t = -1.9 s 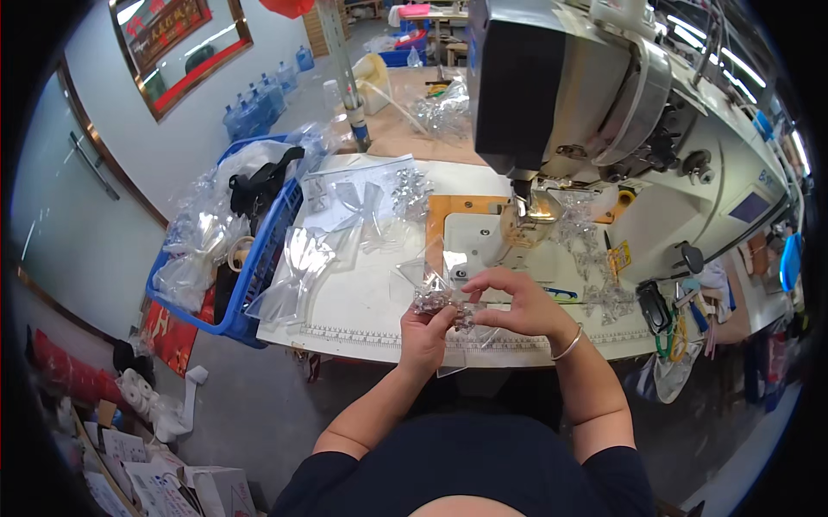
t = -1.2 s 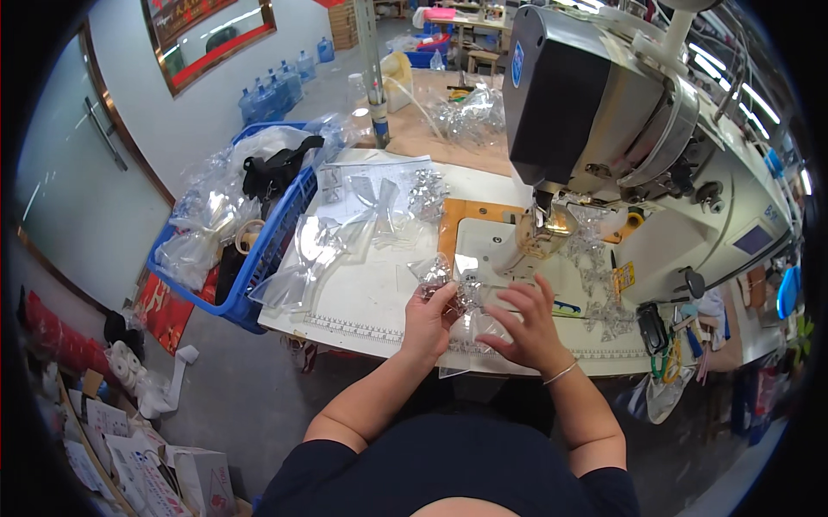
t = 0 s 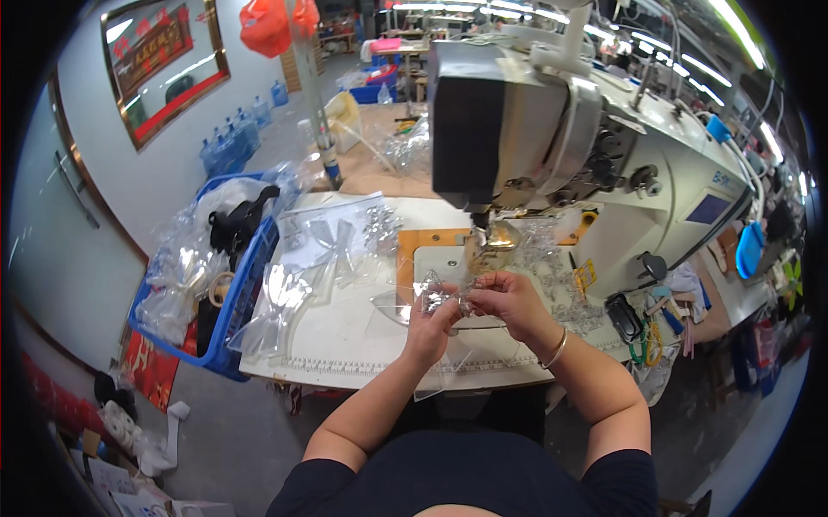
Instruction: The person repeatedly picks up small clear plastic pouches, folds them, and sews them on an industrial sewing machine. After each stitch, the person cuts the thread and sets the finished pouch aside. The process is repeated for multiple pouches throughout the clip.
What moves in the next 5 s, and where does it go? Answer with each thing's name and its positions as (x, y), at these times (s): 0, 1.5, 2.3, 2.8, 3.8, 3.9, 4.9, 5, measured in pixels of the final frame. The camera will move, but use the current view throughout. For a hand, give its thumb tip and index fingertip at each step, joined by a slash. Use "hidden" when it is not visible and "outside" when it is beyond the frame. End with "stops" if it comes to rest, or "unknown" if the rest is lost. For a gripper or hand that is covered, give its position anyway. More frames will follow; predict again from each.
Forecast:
clear plastic piece with silver rhinestone bow: (448, 299) (481, 238) (481, 243) (423, 225) (393, 327) (396, 328) (399, 332) (402, 334)
small blue and yellow thread snips: (530, 315) (530, 315) (530, 315) (530, 315) (432, 336) (431, 337) (450, 358) (459, 358)
left hand: (453, 303)/(451, 283) (477, 241)/(471, 230) (472, 241)/(464, 230) (427, 237)/(428, 230) (395, 340)/(398, 320) (400, 344)/(403, 322) (412, 345)/(410, 303) (417, 348)/(413, 306)
right hand: (472, 292)/(474, 288) (502, 227)/(502, 233) (502, 229)/(499, 236) (521, 221)/(513, 224) (440, 348)/(442, 325) (438, 348)/(439, 327) (442, 355)/(432, 339) (437, 350)/(434, 328)

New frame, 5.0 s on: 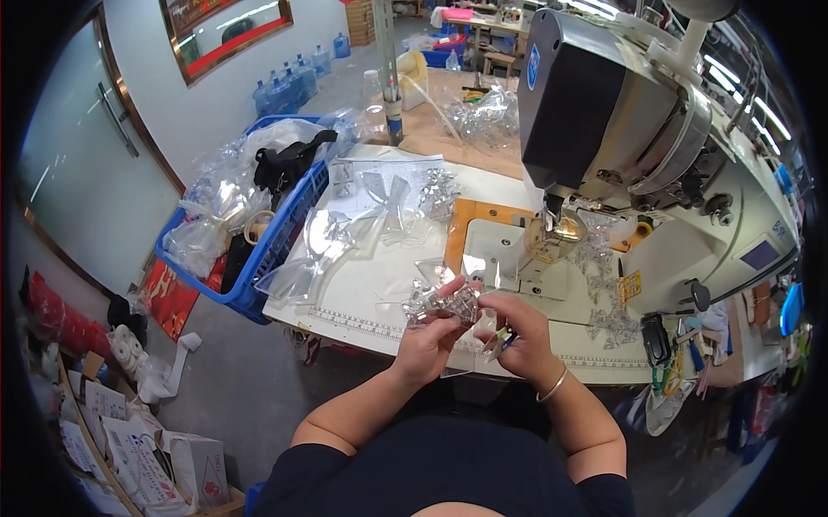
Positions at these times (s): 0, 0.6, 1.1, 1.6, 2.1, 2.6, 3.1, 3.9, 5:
clear plastic piece with silver rhinestone bow: (444, 305) (441, 317) (454, 320) (450, 304) (450, 301) (449, 293) (385, 258) (424, 172) (424, 196)
small blue and yellow thread snips: (502, 343) (492, 313) (474, 318) (488, 311) (510, 306) (513, 299) (683, 399) (668, 352) (567, 325)
left hand: (456, 322)/(460, 278) (428, 289)/(475, 299) (447, 299)/(488, 307) (462, 321)/(483, 309) (443, 292)/(445, 259) (379, 299)/(446, 251) (393, 263)/(386, 237) (397, 166)/(410, 160) (383, 209)/(387, 195)
right hand: (478, 329)/(481, 305) (491, 328)/(494, 297) (484, 327)/(486, 312) (496, 324)/(500, 308) (485, 305)/(490, 293) (482, 295)/(485, 290) (675, 409)/(614, 463) (658, 356)/(603, 391) (442, 187)/(442, 171)

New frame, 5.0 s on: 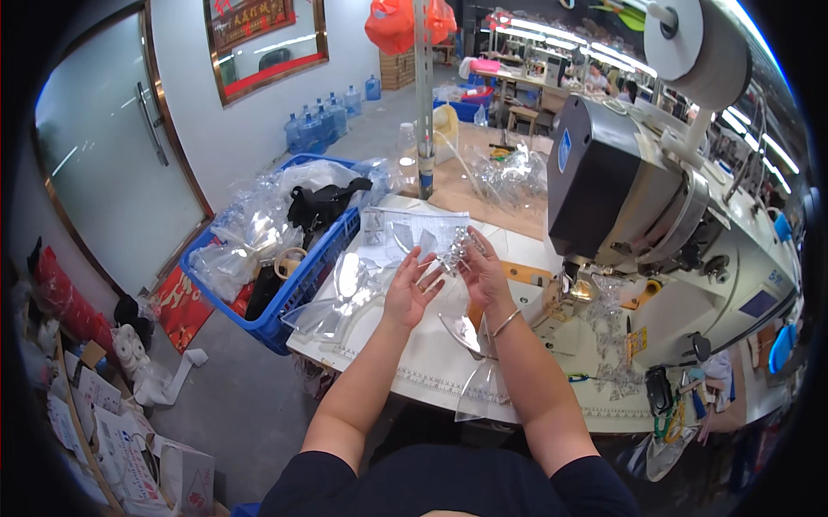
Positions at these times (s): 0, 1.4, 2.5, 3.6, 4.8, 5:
clear plastic piece with silver rhinestone bow: hidden (489, 361) (470, 341) (473, 369) (534, 374) (534, 379)
left hand: (412, 261)/(416, 247) (485, 375)/(480, 362) (441, 347)/(434, 336) (458, 362)/(458, 356) (519, 387)/(523, 378) (519, 373)/(528, 369)
right hand: (469, 245)/(469, 229) (507, 370)/(514, 349) (491, 362)/(482, 352) (599, 367)/(602, 356) (544, 357)/(546, 346) (538, 353)/(545, 343)

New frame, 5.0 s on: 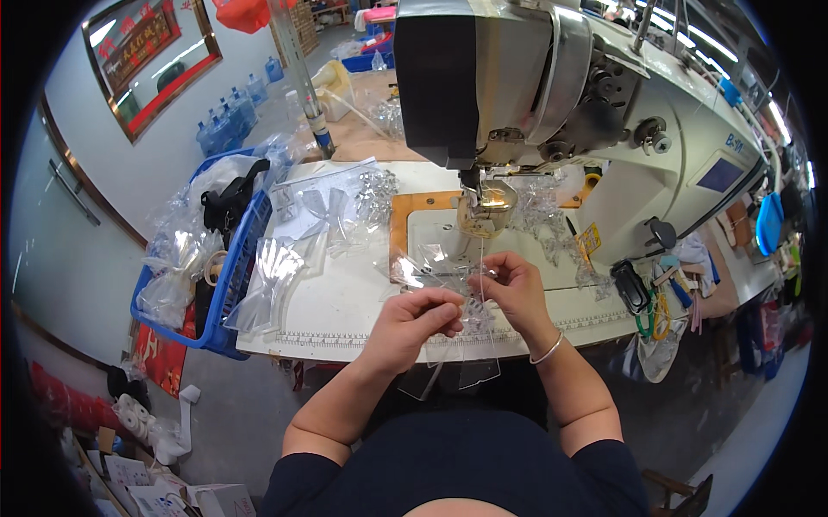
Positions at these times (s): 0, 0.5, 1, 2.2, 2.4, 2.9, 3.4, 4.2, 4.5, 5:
clear plastic piece with silver rhinestone bow: (474, 310) (458, 312) (459, 314) (450, 306) (447, 301) (443, 292) (446, 303) (433, 297) (435, 296) (436, 307)
left hand: (449, 309)/(460, 301) (449, 315)/(450, 310) (450, 314)/(450, 311) (443, 308)/(440, 302) (444, 309)/(437, 304) (443, 314)/(437, 305) (442, 318)/(439, 275) (439, 310)/(432, 278) (433, 305)/(424, 275) (422, 306)/(421, 285)
right hand: (472, 280)/(479, 267) (461, 285)/(462, 287) (464, 287)/(463, 287) (459, 296)/(454, 282) (453, 298)/(452, 278) (459, 276)/(463, 292) (458, 279)/(460, 291) (448, 297)/(444, 292) (448, 302)/(451, 301) (448, 309)/(451, 306)

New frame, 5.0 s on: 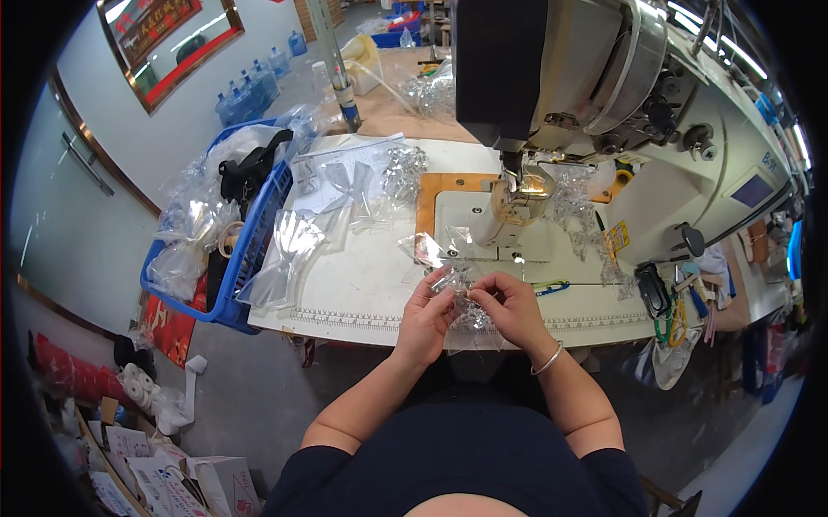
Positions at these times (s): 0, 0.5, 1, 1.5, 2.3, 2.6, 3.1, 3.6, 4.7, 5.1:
clear plastic piece with silver rhinestone bow: (461, 292) (463, 294) (463, 295) (462, 292) (468, 290) (471, 296) (525, 270) (527, 236) (490, 241) (502, 200)
left hand: (446, 290)/(446, 268) (452, 292)/(449, 268) (456, 293)/(450, 268) (464, 299)/(452, 268) (470, 301)/(456, 264) (475, 311)/(470, 269) (523, 289)/(523, 257) (529, 226)/(521, 222) (509, 226)/(500, 226) (503, 191)/(499, 192)
right hand: (473, 295)/(476, 293) (477, 298)/(480, 295) (476, 295)/(481, 294) (467, 285)/(471, 281) (478, 298)/(483, 282) (481, 303)/(485, 284) (540, 274)/(551, 258) (552, 220)/(565, 212) (530, 238)/(545, 239) (529, 199)/(544, 202)

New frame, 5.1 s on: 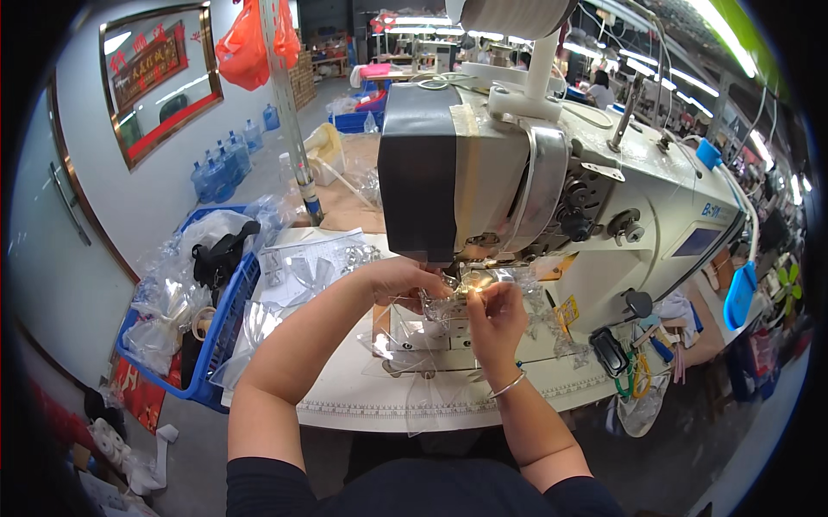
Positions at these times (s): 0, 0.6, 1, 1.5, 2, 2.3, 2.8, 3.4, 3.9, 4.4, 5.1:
clear plastic piece with silver rhinestone bow: (448, 297) (443, 289) (443, 292) (442, 291) (444, 289) (443, 290) (368, 300) (394, 383) (402, 388) (407, 399) (401, 393)
small blue and yellow thread snips: (490, 374) (490, 374) (490, 374) (490, 374) (490, 374) (490, 374) (482, 378) (406, 381) (413, 386) (415, 389) (428, 403)
left hand: (448, 289)/(446, 290) (439, 278)/(443, 274) (442, 276)/(447, 278) (445, 271)/(450, 281) (445, 278)/(446, 276) (444, 278)/(446, 275) (374, 303)/(366, 290) (392, 385)/(389, 362) (400, 387)/(400, 365) (402, 396)/(408, 374) (392, 404)/(405, 404)
right hand: (473, 295)/(486, 297) (472, 273)/(478, 273) (477, 274)/(481, 276) (476, 274)/(480, 278) (475, 271)/(474, 274) (476, 268)/(473, 270) (501, 382)/(498, 373) (425, 378)/(426, 359) (433, 382)/(433, 368) (438, 386)/(433, 371) (455, 404)/(453, 389)

